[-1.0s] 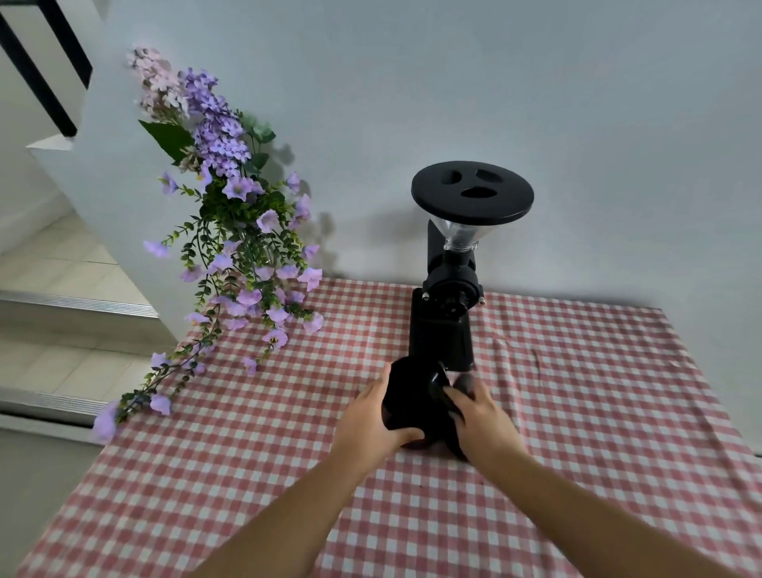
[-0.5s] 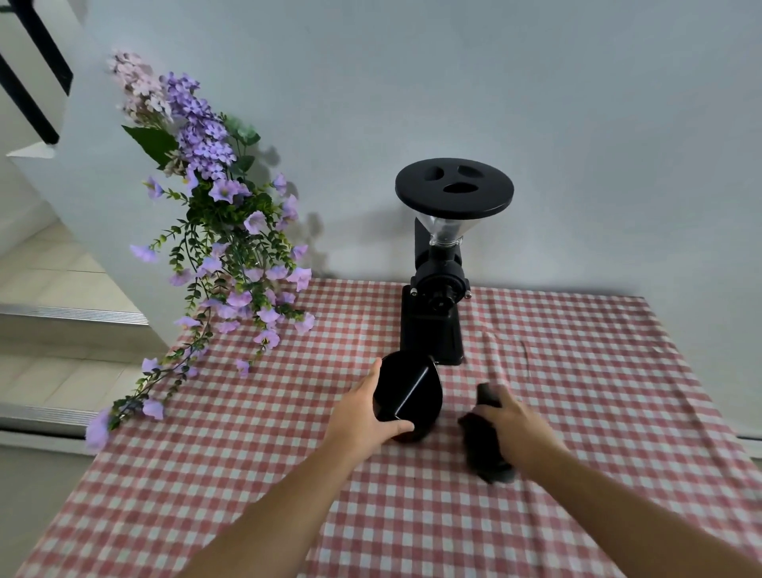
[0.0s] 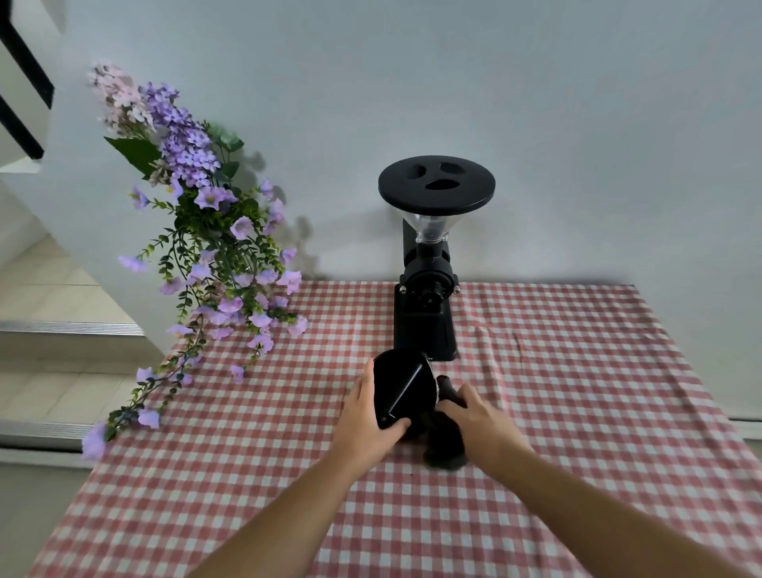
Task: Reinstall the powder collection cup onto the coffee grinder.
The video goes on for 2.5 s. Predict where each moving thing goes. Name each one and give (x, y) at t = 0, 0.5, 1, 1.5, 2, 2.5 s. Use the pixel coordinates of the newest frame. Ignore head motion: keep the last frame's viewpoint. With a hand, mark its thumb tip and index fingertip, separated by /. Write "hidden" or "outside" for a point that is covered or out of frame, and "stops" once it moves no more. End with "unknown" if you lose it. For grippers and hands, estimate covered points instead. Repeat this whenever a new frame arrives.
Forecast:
black powder collection cup: (404, 392) (425, 392) (419, 391) (417, 390) (430, 367) (428, 369)
dark cleaning cloth: (444, 429) (529, 365) (548, 406) stops
left hand: (408, 416)/(370, 351) (414, 417)/(402, 341) (412, 414)/(396, 345) (382, 397)/(382, 383) (390, 365)/(392, 348) (388, 367)/(395, 356)
right hand: (459, 437)/(436, 399) (533, 396)/(520, 357) (466, 375)/(453, 367) (464, 376)/(443, 361) (472, 356)/(460, 346) (470, 363)/(460, 351)

